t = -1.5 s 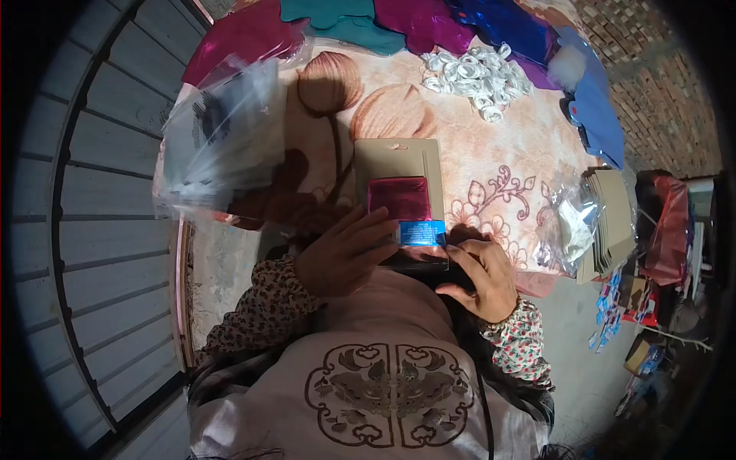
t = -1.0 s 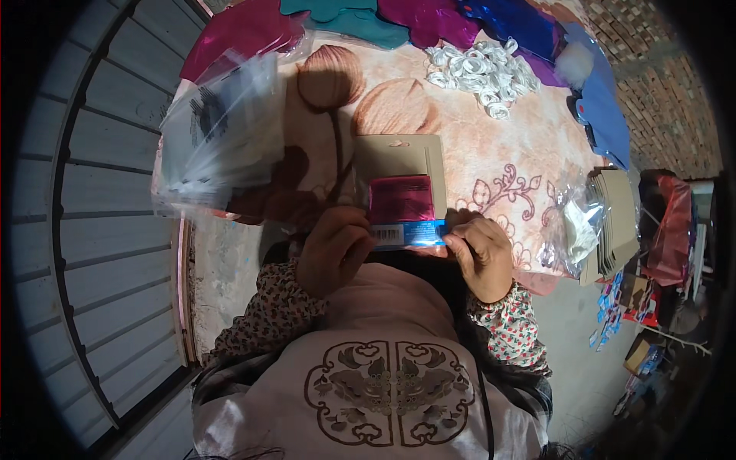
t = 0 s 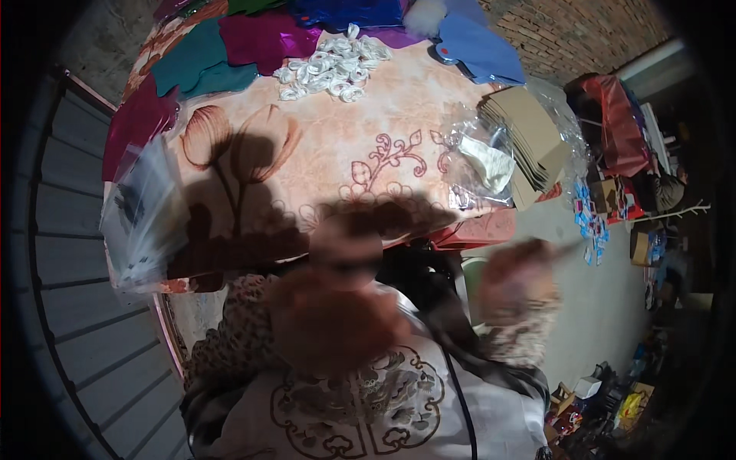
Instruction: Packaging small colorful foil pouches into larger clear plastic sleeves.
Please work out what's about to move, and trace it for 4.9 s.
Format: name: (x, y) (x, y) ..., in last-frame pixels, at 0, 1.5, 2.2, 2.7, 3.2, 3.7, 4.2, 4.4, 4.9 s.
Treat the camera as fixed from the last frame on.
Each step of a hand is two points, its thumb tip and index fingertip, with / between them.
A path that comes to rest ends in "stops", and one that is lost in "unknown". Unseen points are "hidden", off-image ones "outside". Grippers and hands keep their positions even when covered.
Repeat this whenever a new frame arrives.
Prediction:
pink foil pouch: (138, 121) (138, 121) (138, 121) (138, 121) (138, 121) (142, 138) (131, 131) outside (202, 151)
left hand: (376, 335)/(378, 323) (286, 136)/(283, 134) (296, 147)/(295, 143) (256, 238)/(249, 220) (195, 305)/(185, 297) (86, 236)/(83, 227) (128, 150)/(129, 153) (134, 150)/(136, 153) (99, 165)/(94, 158)
right hand: (540, 259)/(510, 253) (468, 161)/(467, 154) (481, 166)/(481, 158) (248, 131)/(248, 124) (150, 121)/(150, 103) (150, 119)/(158, 108) (152, 99)/(154, 104) outside (297, 181)/(307, 169)

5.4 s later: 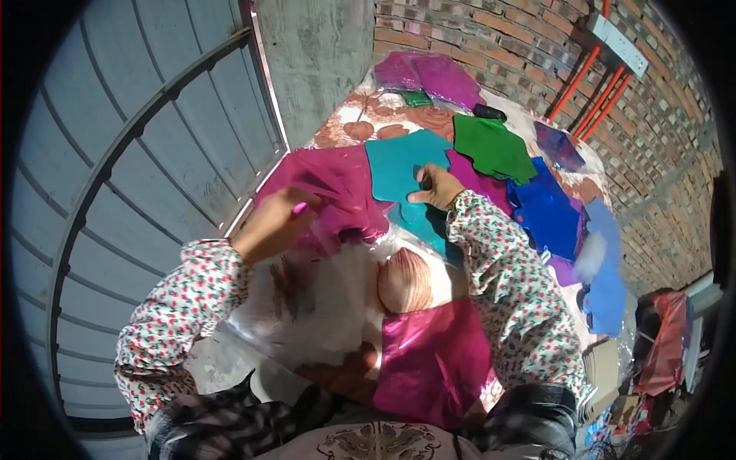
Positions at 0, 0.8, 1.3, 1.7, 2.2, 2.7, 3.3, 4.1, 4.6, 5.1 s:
teal foil pouch: (408, 167) (434, 179) (457, 341) stops
magenta foil pouch: (477, 182) (477, 182) (477, 182) (480, 207) (483, 208) (498, 191) (460, 363) (440, 355) stops
dark blue foil pouch: (547, 213) (547, 213) (547, 213) (547, 213) (547, 213) (547, 213) (547, 213) (543, 203) (501, 385) (526, 382)
left hand: (311, 214)/(314, 199) (407, 209)/(405, 180) (414, 213)/(415, 179) (461, 214)/(464, 195) (478, 209)/(475, 204) (479, 226)/(483, 204) (471, 229)/(475, 201) (519, 228)/(521, 214) (511, 233)/(515, 218) (512, 239)/(516, 226)
right hand: (413, 189)/(421, 175) (469, 276)/(470, 275) (476, 282)/(481, 267) (478, 219)/(485, 217) (483, 195)/(483, 204) (531, 165)/(525, 163) (445, 393)/(444, 381) (540, 199)/(539, 202) (477, 411)/(476, 407) (506, 162)/(513, 154)

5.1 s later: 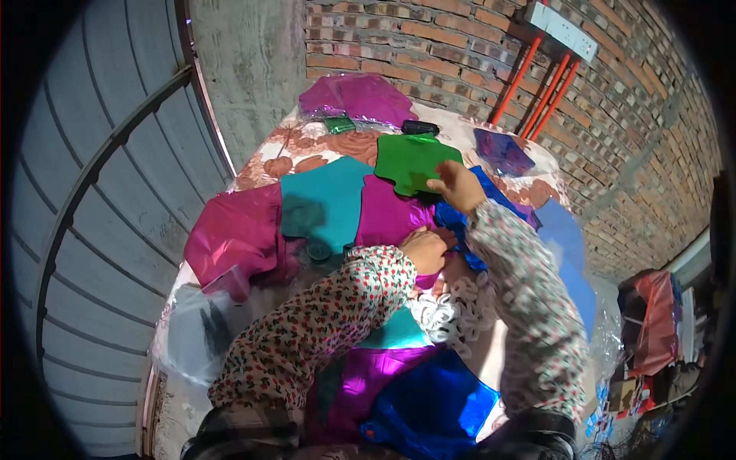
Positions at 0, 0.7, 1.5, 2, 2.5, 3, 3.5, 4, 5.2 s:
green foil pouch: (416, 161) (422, 160) (404, 385) stops
purple foil pouch: (507, 280) (507, 280) (507, 280) (504, 256) (480, 254) (490, 254) (510, 276) (519, 279) (483, 245)
left hand: (445, 261)/(451, 246) (417, 197)/(416, 189) (444, 239)/(449, 226) (481, 276)/(479, 271) (460, 222)/(461, 212) (477, 242)/(482, 230) (469, 266)/(473, 256) (446, 371)/(476, 349) (476, 250)/(481, 242)
right hand: (428, 181)/(438, 172) (433, 170)/(438, 176) (502, 295)/(502, 293) (497, 260)/(492, 253) (476, 246)/(482, 239) (485, 235)/(488, 233) (499, 249)/(501, 257) (535, 407)/(536, 404) (482, 233)/(485, 236)

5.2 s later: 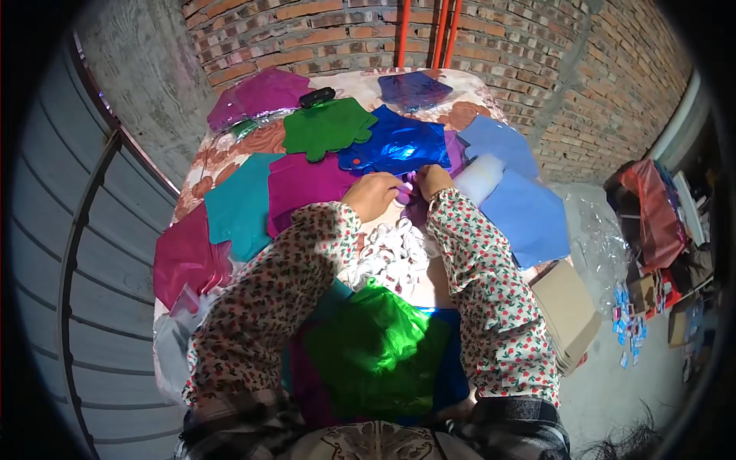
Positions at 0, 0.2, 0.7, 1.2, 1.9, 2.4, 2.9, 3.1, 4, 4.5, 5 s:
magenta foil pouch: (305, 374) (305, 374) (305, 374) (305, 374) (305, 374) (305, 374) (305, 374) (305, 374) (314, 395) (308, 398) (304, 416)
dark blue foil pouch: (451, 351) (451, 351) (451, 351) (451, 351) (451, 351) (451, 351) (451, 351) (451, 351) (403, 378) hidden hidden
green foil pouch: (375, 351) (375, 351) (375, 351) (375, 351) (375, 351) (375, 351) (375, 351) (375, 351) (367, 304) (365, 296) (353, 297)
purple foil pouch: (416, 187) (421, 192) (418, 303) (398, 370) (398, 370) (398, 370) (398, 370) (398, 370) (395, 350) (383, 353) (376, 345)
light blue foil pouch: (529, 219) (529, 219) (529, 219) (529, 219) (540, 206) (505, 345) (405, 384) (398, 386) (391, 371) (391, 376) (370, 382)
left hand: (398, 195)/(403, 185) (404, 193)/(408, 186) (412, 202)/(414, 186) (413, 203)/(416, 192) (482, 258)/(494, 234) (414, 233)/(425, 204) outside/(342, 453) (371, 449)/(380, 436) (350, 420)/(373, 421) (339, 422)/(355, 427) (343, 427)/(351, 438)
right hand: (413, 176)/(419, 177) (412, 173)/(417, 176) (387, 366)/(382, 363) (485, 239)/(498, 237) (560, 190)/(561, 182) (500, 365)/(505, 364) (400, 414)/(405, 398) (410, 432)/(399, 411) (437, 398)/(415, 388) (424, 411)/(404, 396) (411, 409)/(394, 398)

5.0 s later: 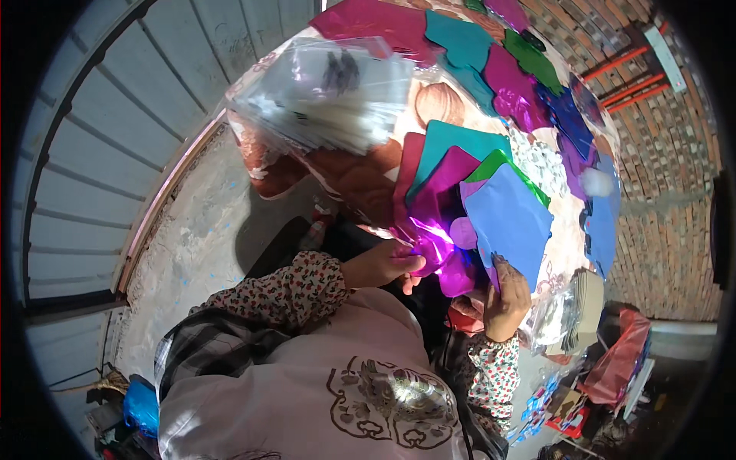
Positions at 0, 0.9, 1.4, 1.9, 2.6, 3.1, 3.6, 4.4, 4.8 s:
pink foil pouch: (408, 178) (411, 179) (411, 199) (417, 209) (391, 166) (381, 180) (384, 183) hidden hidden
teal foil pouch: (446, 144) (446, 144) (446, 144) (444, 232) (403, 164) (402, 165) hidden hidden hidden
magenta foil pouch: (437, 213) (417, 220) (417, 199) (405, 209) (386, 226) (387, 228) (383, 216) hidden hidden
dark blue foil pouch: hidden hidden hidden hidden hidden hidden hidden (491, 230) (476, 262)
green foil pouch: (492, 167) (461, 152) (465, 141) (478, 166) (452, 128) (450, 127) (451, 123) (440, 130) (492, 171)
purple foil pouch: (467, 219) (429, 225) (443, 210) (482, 242) (400, 207) (400, 209) (398, 203) (366, 216) (437, 199)
light blue foil pouch: (508, 224) (478, 211) (485, 200) (495, 212) (459, 199) (462, 195) (458, 194) (433, 201) (479, 238)
left hand: (424, 260)/(416, 279) (401, 221)/(410, 246) (407, 231)/(409, 253) (440, 277)/(428, 287) (384, 222)/(367, 232) (376, 239)/(376, 244) (378, 234)/(378, 234) (376, 225)/(385, 225) (436, 248)/(439, 242)
right hand: (493, 281)/(497, 258) (468, 275)/(472, 256) (487, 255)/(484, 240) (512, 276)/(516, 259) (442, 266)/(446, 239) (446, 266)/(455, 237) (435, 264)/(446, 231) (407, 274)/(415, 245) (495, 317)/(517, 297)

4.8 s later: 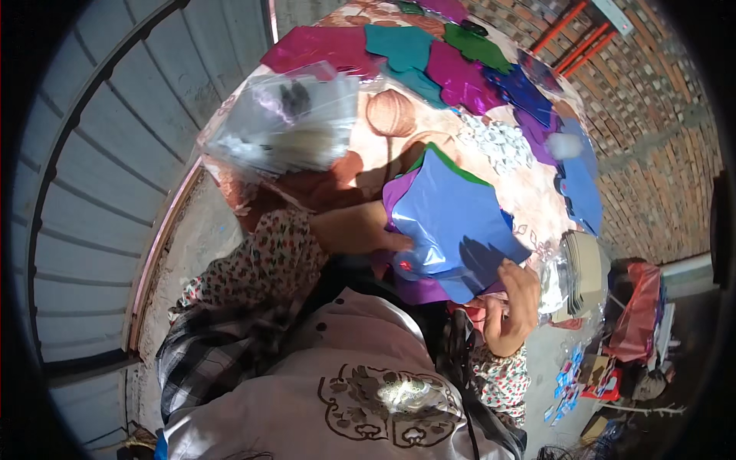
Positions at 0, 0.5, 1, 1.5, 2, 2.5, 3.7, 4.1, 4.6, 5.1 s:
dark blue foil pouch: (455, 248) (445, 289) (444, 297) (419, 304) (415, 304) (422, 293) (410, 316) (408, 321) (422, 320) (419, 323)
green foil pouch: (449, 159) (472, 160) (466, 159) (465, 164) (466, 166) hidden (460, 191) (441, 175) (457, 183) hidden
purple foil pouch: (397, 195) (383, 186) (371, 190) (367, 190) (369, 185) (368, 208) (425, 170) hidden hidden hidden
light blue foil pouch: (451, 224) (441, 217) (437, 226) (425, 230) (437, 231) (431, 225) (410, 242) stops
left hand: (406, 241)/(410, 236) (352, 229)/(341, 226) (421, 277)/(420, 277) (408, 265)/(411, 261) (323, 211)/(337, 221) (364, 232)/(369, 248) (378, 264)/(387, 242) (370, 256)/(377, 237) (377, 253)/(385, 238) (379, 249)/(388, 233)
right hand: (481, 294)/(498, 269) (519, 227)/(519, 216) (499, 201)/(502, 201) (509, 232)/(512, 231) (466, 288)/(454, 294) (447, 277)/(433, 270) (495, 277)/(507, 235) (492, 266)/(491, 222) (498, 261)/(494, 228) (496, 261)/(491, 227)

